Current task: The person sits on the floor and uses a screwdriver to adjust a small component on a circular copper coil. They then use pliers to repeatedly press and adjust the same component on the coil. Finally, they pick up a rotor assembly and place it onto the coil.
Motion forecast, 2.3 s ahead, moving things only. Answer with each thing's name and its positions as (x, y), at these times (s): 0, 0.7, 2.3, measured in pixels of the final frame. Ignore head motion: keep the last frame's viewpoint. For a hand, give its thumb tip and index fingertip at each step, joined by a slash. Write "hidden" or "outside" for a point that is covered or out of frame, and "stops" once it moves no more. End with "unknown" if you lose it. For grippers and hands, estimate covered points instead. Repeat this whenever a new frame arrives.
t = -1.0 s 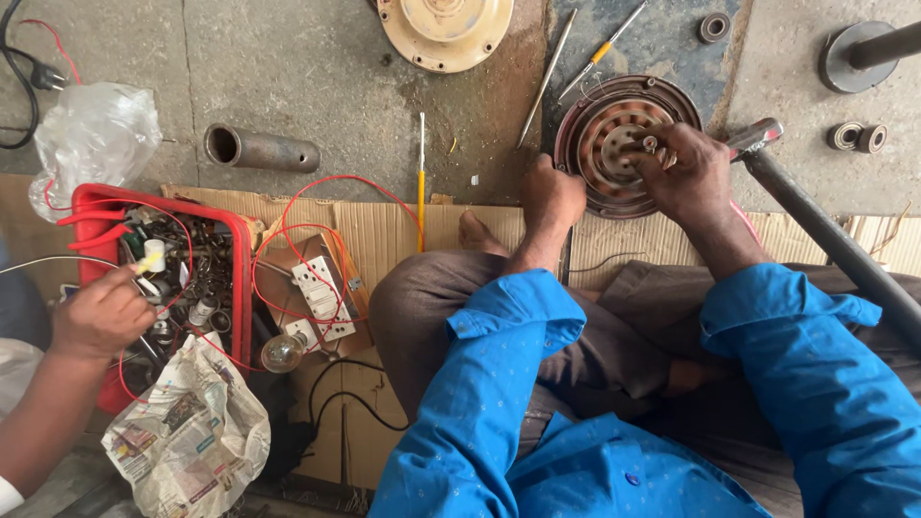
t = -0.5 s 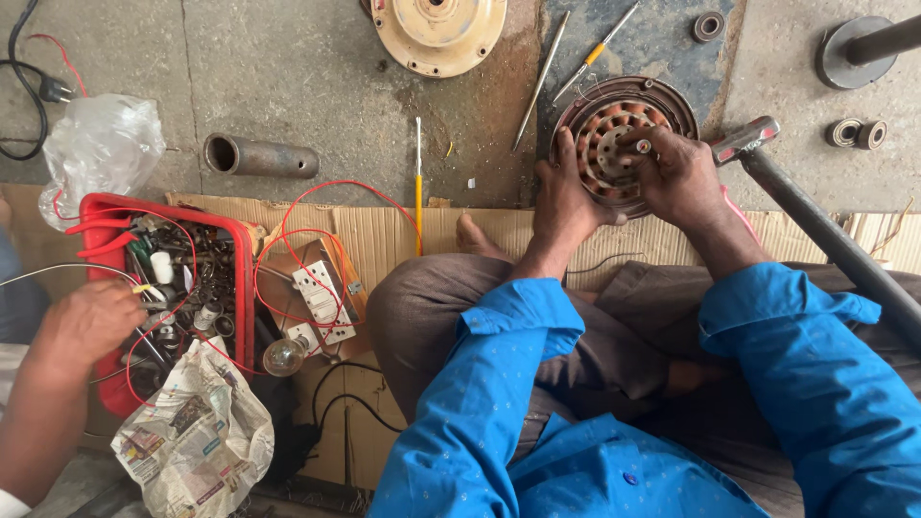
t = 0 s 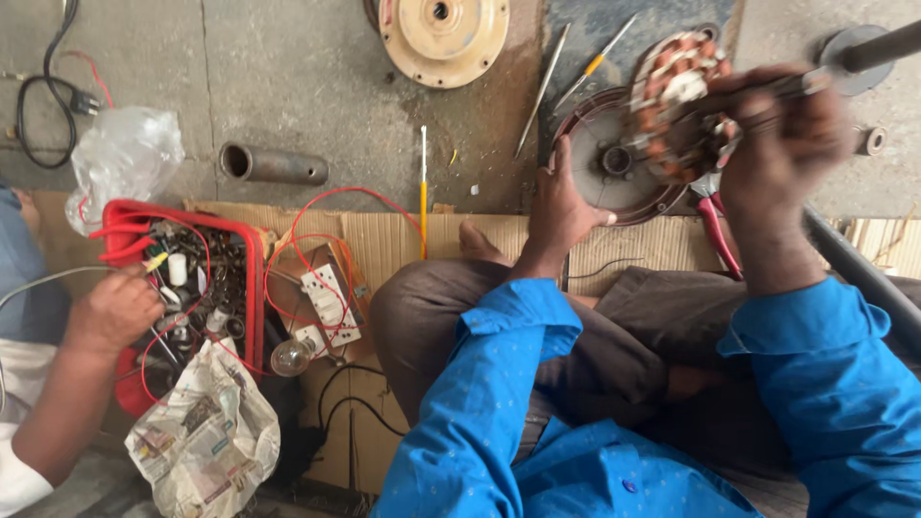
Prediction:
circular copper coil stator with shaft: (682, 108) (765, 121) hidden
left hand: (623, 207)/(563, 112) (672, 177)/(652, 115) (679, 244)/(679, 245)
right hand: (764, 86)/(767, 80) (842, 101)/(807, 71) unknown

